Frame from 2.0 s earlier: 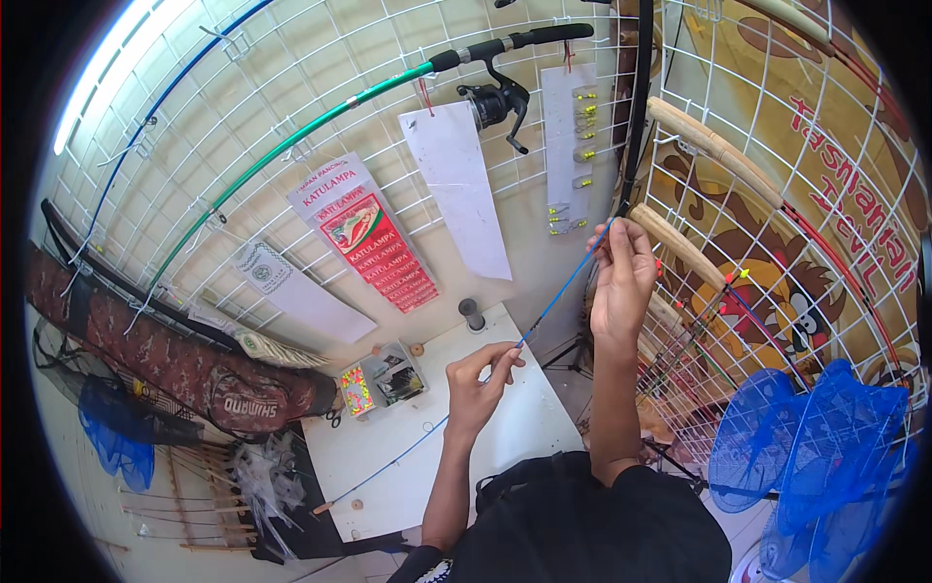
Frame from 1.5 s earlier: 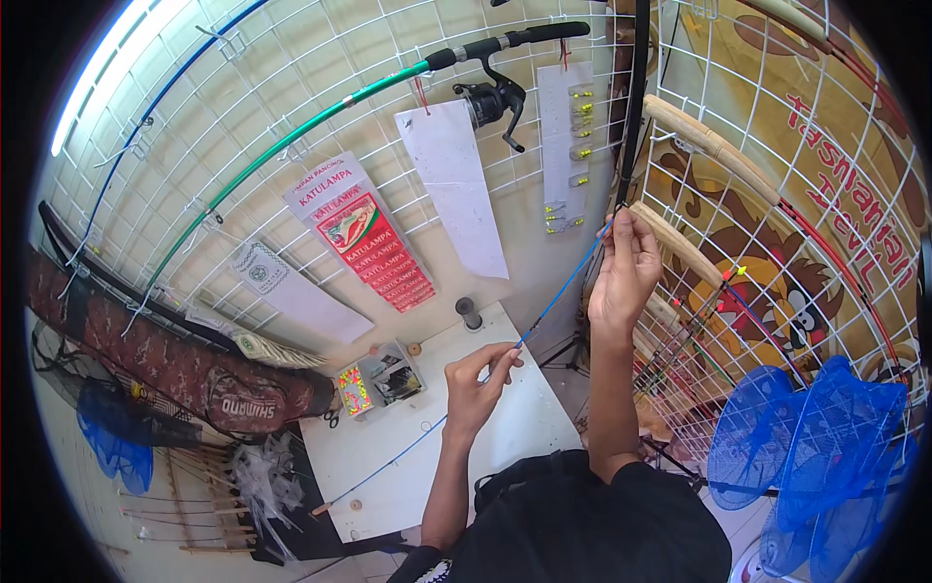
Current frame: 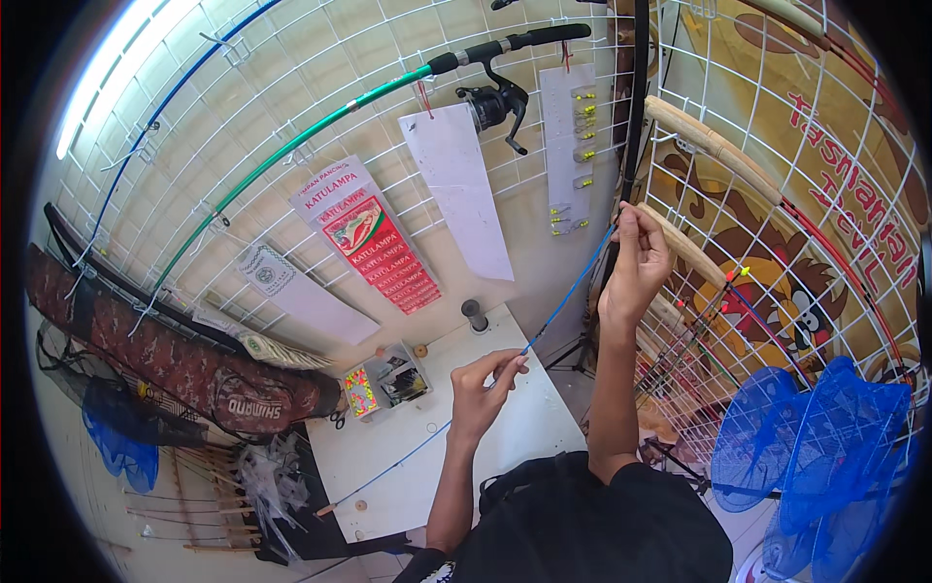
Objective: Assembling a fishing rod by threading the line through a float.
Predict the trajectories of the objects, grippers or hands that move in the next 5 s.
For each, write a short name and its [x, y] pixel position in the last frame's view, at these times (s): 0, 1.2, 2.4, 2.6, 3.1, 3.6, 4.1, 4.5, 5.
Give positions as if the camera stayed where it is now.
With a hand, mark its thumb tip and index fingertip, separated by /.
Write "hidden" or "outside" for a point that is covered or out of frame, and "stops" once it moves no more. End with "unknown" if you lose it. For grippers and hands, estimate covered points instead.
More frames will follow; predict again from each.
thin blue fishing rod with wooden handle: [484, 394] [481, 395] [486, 399] [486, 404] [462, 431] [436, 454] [413, 470] [378, 478] [392, 474]
left hand: [521, 360]/[522, 353] [520, 363]/[522, 356] [533, 368]/[533, 358] [534, 373]/[535, 361] [472, 406]/[470, 398] [370, 490]/[378, 488] [362, 495]/[362, 492] [329, 502]/[330, 500] [332, 494]/[335, 495]
right hand: [627, 216]/[625, 205] [631, 220]/[635, 211] [566, 346]/[566, 340] [565, 353]/[563, 348] [567, 353]/[565, 349] [583, 342]/[582, 337] [593, 333]/[594, 325] [535, 359]/[535, 354] [515, 406]/[517, 406]

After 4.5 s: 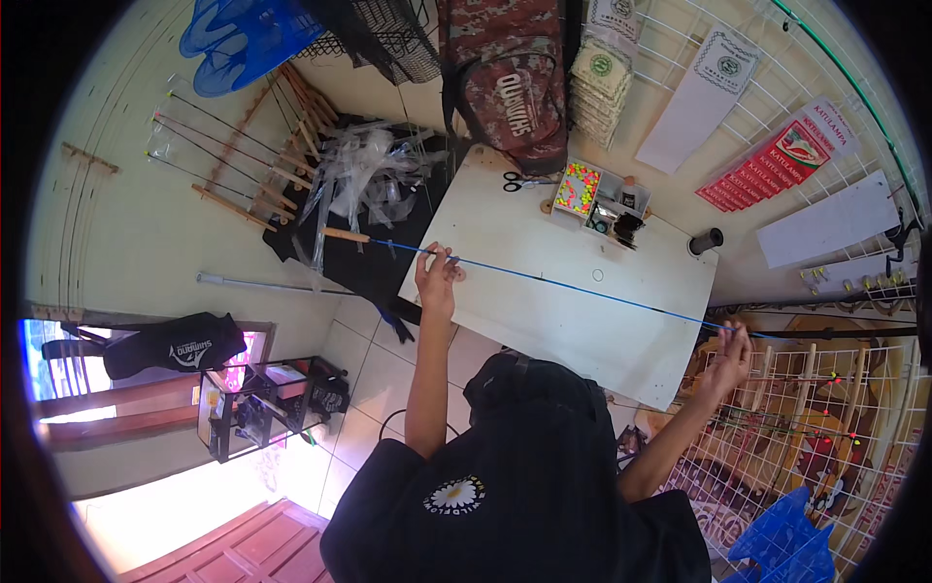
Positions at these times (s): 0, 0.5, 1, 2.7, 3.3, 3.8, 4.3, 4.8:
thin blue fishing rod with wooden handle: [539, 278] [518, 275] [512, 274] [533, 293] stops
left hand: [441, 249]/[437, 246] [429, 237]/[424, 239] [444, 247]/[435, 245] [650, 368]/[650, 363] [647, 361]/[643, 360] [629, 312]/[629, 305] [559, 199]/[560, 195] [568, 211]/[560, 207]
right hand: [742, 332]/[739, 327] [665, 330]/[662, 330] [657, 331]/[654, 332] [652, 366]/[658, 355] [648, 365]/[649, 357] [651, 353]/[653, 353] [655, 341]/[655, 344] [657, 342]/[657, 346]

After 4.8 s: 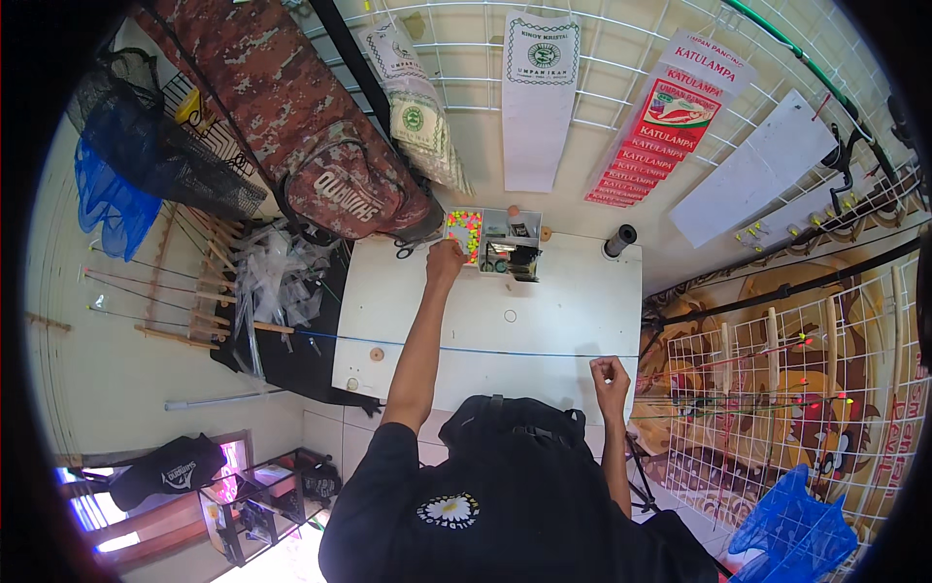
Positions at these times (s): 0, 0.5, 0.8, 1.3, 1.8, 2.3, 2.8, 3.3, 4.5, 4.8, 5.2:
small yellow float bead: hidden hidden hidden [503, 306] [550, 338] [599, 371] [603, 361] [611, 361] stops
left hand: [467, 258]/[459, 256] [466, 259]/[452, 249] [464, 255]/[460, 253] [497, 298]/[498, 298] [569, 361]/[567, 360] [588, 370]/[589, 364] [599, 362]/[601, 359] [609, 366]/[608, 359] [615, 361]/[614, 354] [616, 362]/[615, 355] [613, 369]/[610, 359]
right hand: [593, 363]/[595, 365] [592, 360]/[595, 364] [593, 360]/[596, 364] [595, 360]/[597, 361] [597, 366]/[600, 366] [607, 371]/[609, 369] [613, 362]/[614, 360] stops

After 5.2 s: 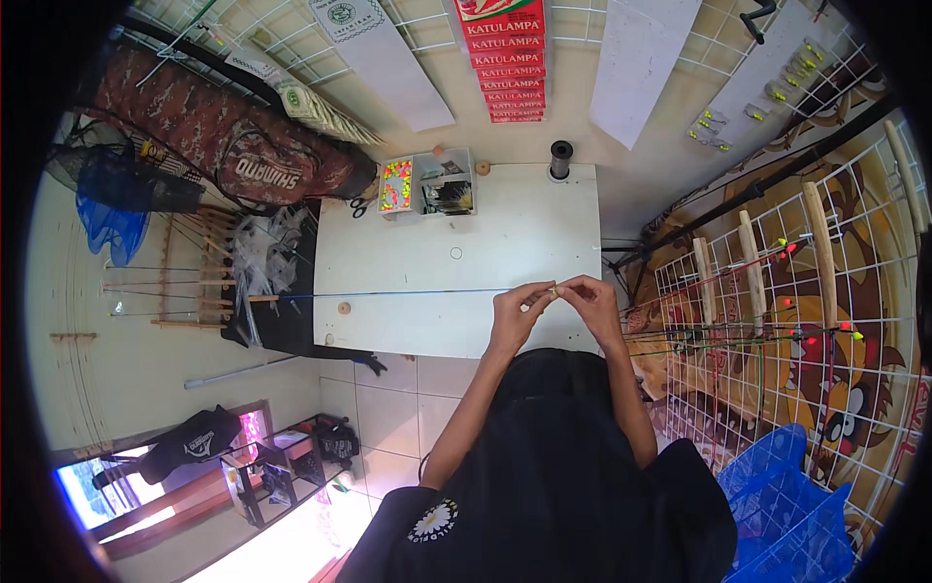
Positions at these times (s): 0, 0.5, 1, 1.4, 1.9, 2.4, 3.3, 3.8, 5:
small yellow float bead: [553, 290] [554, 296] [561, 302] [573, 299] [570, 292] hidden hidden hidden hidden
left hand: [552, 296]/[550, 286] [553, 297]/[552, 294] [544, 289]/[542, 291] [477, 266]/[488, 268] [479, 262]/[491, 265] [577, 284]/[574, 287] [568, 272]/[567, 280] [581, 288]/[570, 275] [574, 281]/[569, 265]
right hand: [560, 290]/[560, 290] [559, 295]/[558, 295] [564, 297]/[564, 296] [575, 297]/[577, 295] [574, 297]/[575, 293] [575, 298]/[576, 292] [578, 297]/[577, 293] [579, 304]/[578, 297] [583, 293]/[585, 286]

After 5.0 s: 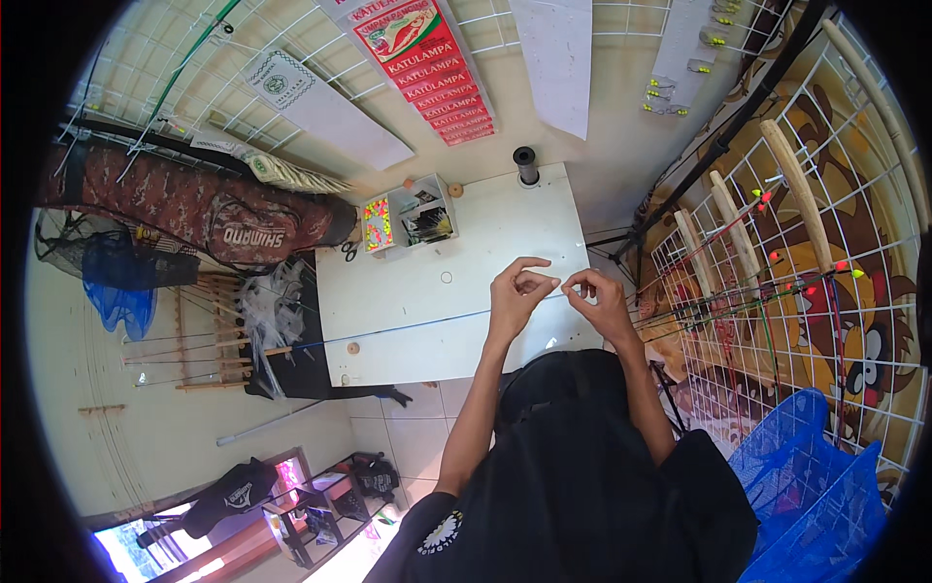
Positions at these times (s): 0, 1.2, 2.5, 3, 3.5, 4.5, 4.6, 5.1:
left hand: [557, 283]/[550, 268] [527, 267]/[512, 255] [490, 261]/[472, 252] [482, 264]/[464, 255] [539, 293]/[533, 290] [493, 321]/[486, 305] [493, 322]/[486, 309] [487, 314]/[484, 310]
right hand: [569, 293]/[570, 285] [579, 287]/[577, 287] [587, 284]/[587, 285] [588, 283]/[589, 285] [558, 293]/[553, 281] [605, 285]/[605, 286] [603, 289]/[603, 290] [598, 297]/[600, 299]

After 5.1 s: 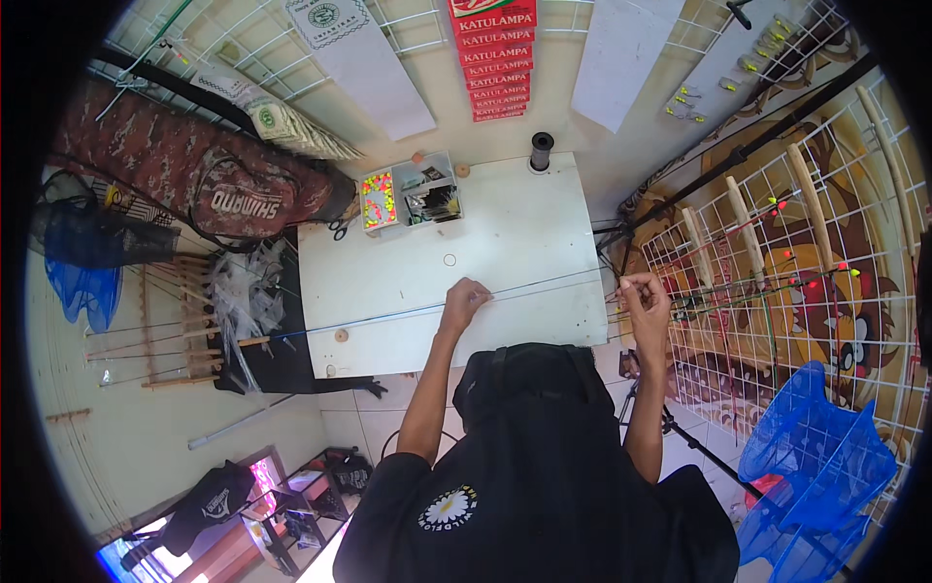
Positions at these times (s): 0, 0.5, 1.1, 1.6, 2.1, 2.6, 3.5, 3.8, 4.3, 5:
small yellow float bead: hidden hidden [608, 264] [600, 260] [602, 260] [607, 251] [617, 229] [622, 228] [627, 242] [633, 250]
left hand: [489, 299]/[486, 295] [460, 276]/[458, 276] [396, 272]/[396, 276] [400, 286]/[400, 289] [411, 291]/[408, 287] [520, 283]/[520, 265] [505, 270]/[496, 270] [501, 267]/[491, 267] [505, 275]/[497, 273] [521, 282]/[517, 273]
right hand: [623, 282]/[623, 285] [649, 272]/[648, 271] [616, 265]/[616, 264] [560, 266]/[563, 265] [541, 278]/[542, 275] [541, 275]/[542, 274] [545, 255]/[549, 251] [543, 273]/[546, 265] [551, 266]/[549, 262] [552, 264]/[554, 261]

